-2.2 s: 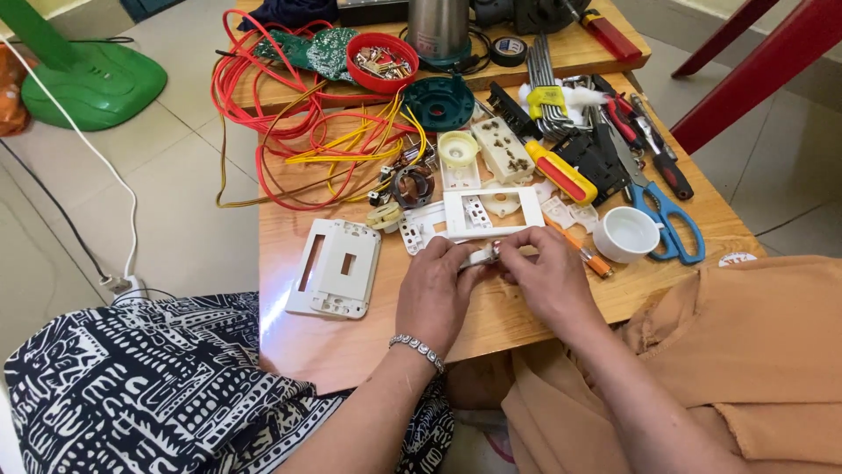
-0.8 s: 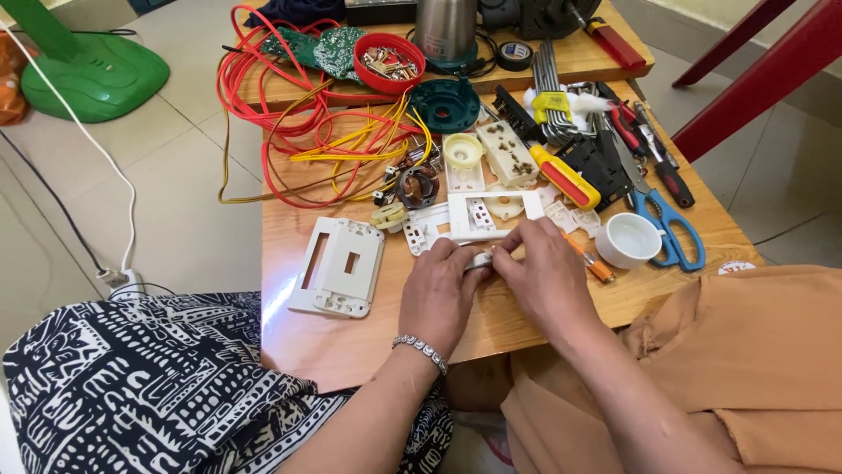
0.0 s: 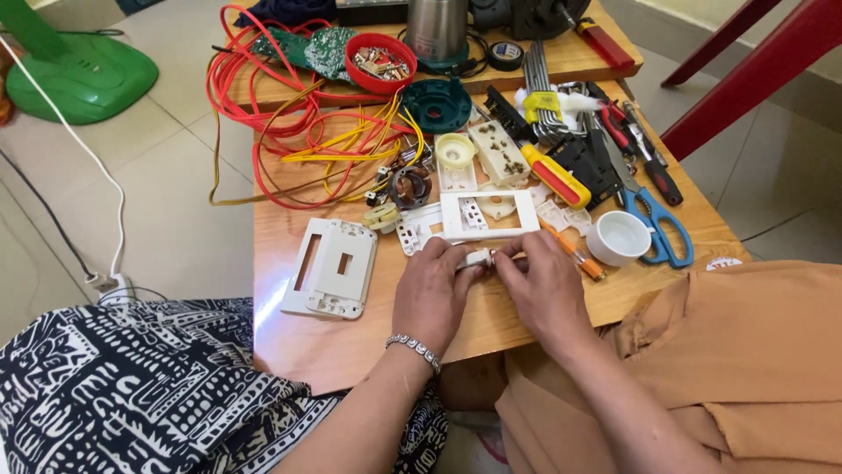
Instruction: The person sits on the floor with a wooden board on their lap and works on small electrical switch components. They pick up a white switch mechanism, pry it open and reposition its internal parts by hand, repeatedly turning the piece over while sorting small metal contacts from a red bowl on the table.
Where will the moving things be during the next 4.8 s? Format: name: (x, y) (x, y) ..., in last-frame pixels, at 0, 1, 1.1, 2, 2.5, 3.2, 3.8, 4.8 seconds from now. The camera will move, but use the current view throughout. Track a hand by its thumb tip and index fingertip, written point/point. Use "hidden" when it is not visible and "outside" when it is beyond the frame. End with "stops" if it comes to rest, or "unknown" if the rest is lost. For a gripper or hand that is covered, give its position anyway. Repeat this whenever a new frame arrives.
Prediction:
right hand: (501, 258)/(507, 258) (492, 249)/(498, 251) (492, 249)/(496, 252) (495, 250)/(500, 253) (490, 254)/(498, 258) (487, 256)/(491, 260) (488, 254)/(494, 258) (472, 270)/(481, 272)

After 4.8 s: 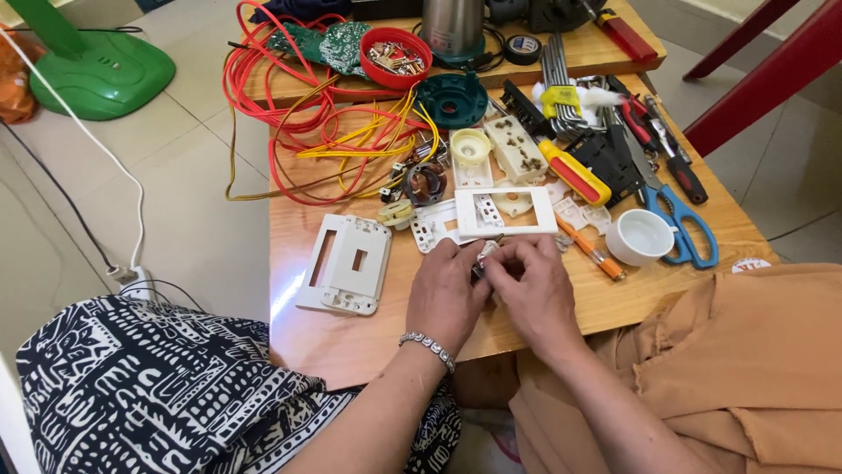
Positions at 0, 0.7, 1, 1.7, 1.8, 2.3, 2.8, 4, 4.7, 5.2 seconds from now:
right hand: (485, 267)/(493, 269) (494, 262)/(497, 268) (493, 262)/(498, 266) (496, 262)/(490, 253) (496, 264)/(490, 254) (496, 269)/(505, 252) (504, 262)/(509, 260) (492, 264)/(494, 254) stops

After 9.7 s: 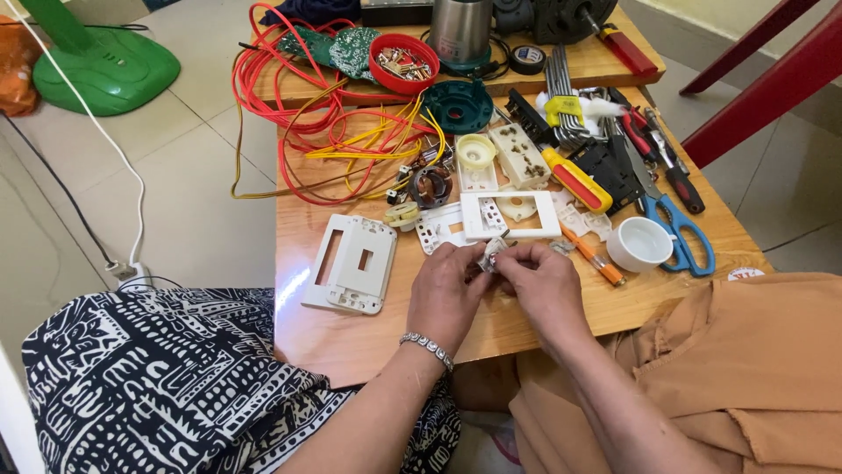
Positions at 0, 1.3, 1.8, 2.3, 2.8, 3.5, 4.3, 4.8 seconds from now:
right hand: (496, 265)/(496, 263) (512, 261)/(511, 258) (510, 255)/(512, 253) (506, 251)/(510, 250) (509, 252)/(510, 251) (514, 261)/(518, 261) stops

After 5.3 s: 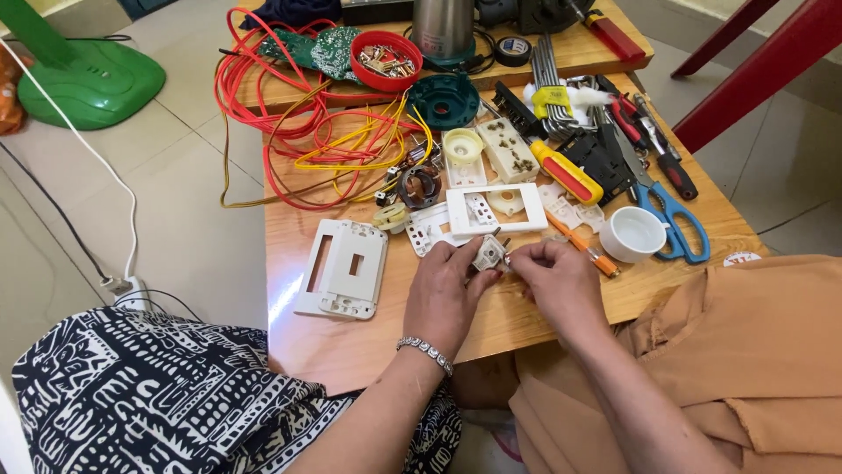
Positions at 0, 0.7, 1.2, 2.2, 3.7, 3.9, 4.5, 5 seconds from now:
left hand: (494, 276)/(477, 240) (498, 281)/(483, 233) (501, 284)/(482, 235) (501, 282)/(483, 233) (505, 281)/(482, 235) (501, 281)/(481, 233) (509, 283)/(481, 239) (518, 293)/(479, 253)

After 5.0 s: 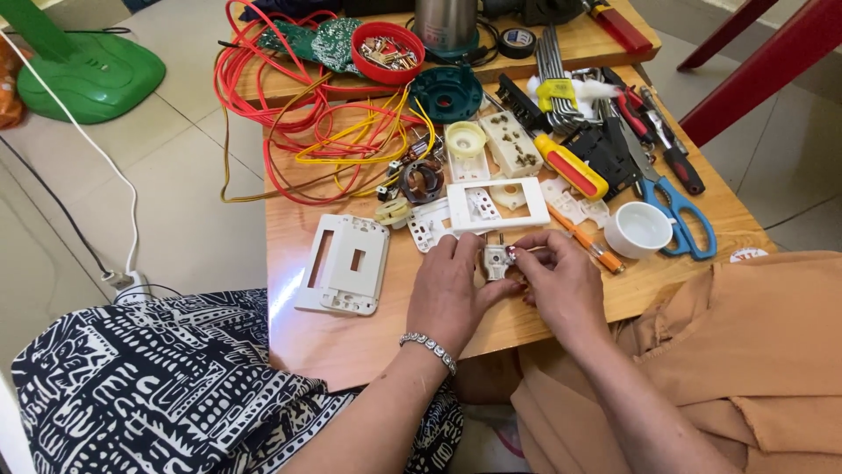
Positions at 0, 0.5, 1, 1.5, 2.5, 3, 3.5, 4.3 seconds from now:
left hand: (521, 287)/(481, 246) (512, 281)/(485, 239) (500, 279)/(482, 242) (503, 280)/(483, 242) (508, 280)/(476, 248) (513, 284)/(477, 251) (517, 285)/(477, 251) (512, 290)/(474, 261)
right hand: (517, 258)/(516, 253) (517, 261)/(510, 251) (496, 261)/(487, 253) (495, 246)/(496, 250) (506, 250)/(508, 247) (503, 254)/(499, 246) (498, 253)/(511, 243) (500, 255)/(504, 254)

